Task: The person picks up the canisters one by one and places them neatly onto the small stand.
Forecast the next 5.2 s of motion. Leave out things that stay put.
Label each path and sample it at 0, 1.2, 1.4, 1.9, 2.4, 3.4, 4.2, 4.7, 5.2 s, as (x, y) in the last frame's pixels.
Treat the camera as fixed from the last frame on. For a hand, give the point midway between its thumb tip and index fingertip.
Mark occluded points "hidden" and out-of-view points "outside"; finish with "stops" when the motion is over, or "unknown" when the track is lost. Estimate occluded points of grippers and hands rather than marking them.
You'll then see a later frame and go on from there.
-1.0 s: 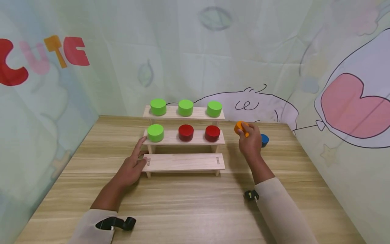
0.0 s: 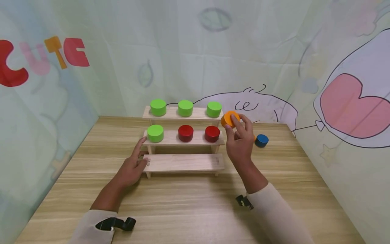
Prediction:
orange round canister: (230, 119) (177, 143) (170, 148) (160, 156) (156, 159) stops
right hand: (221, 119) (169, 144) (163, 148) (154, 155) (149, 158) (161, 159) (183, 148) (213, 132) (233, 127)

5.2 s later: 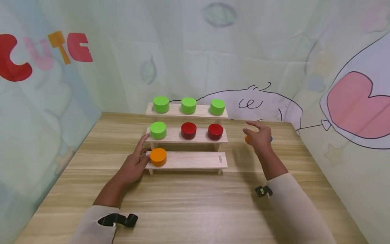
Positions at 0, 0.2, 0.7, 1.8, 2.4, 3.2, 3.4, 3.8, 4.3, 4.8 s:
orange round canister: (249, 139) (249, 139) (249, 139) (251, 137) (252, 133) (249, 125) (246, 122) (243, 116) (229, 118) (208, 128)
right hand: (236, 126) (238, 125) (245, 126) (243, 135) (244, 130) (241, 121) (239, 118) (236, 113) (220, 117) (200, 127)

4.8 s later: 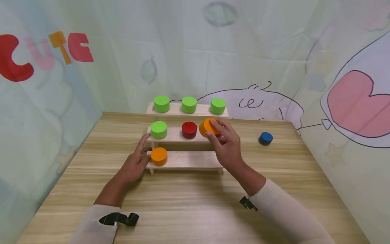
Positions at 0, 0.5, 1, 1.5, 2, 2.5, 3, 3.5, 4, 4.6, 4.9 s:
orange round canister: (208, 127) (191, 146) (187, 154) stops
right hand: (201, 126) (182, 145) (178, 153) (177, 155) (179, 154) (185, 154) (201, 146) (224, 137) (241, 129) (249, 127) (252, 128)

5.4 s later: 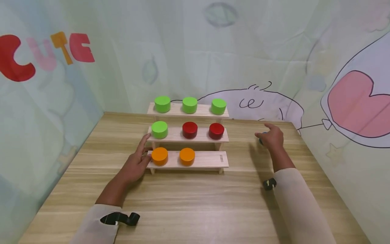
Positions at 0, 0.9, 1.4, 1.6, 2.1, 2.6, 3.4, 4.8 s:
blue round canister: (261, 140) (264, 138) (264, 137) (264, 134) (262, 127) (253, 126) (231, 135) (216, 156)
right hand: (253, 128) (256, 136) (256, 135) (255, 132) (252, 124) (243, 124) (220, 135) (205, 155)

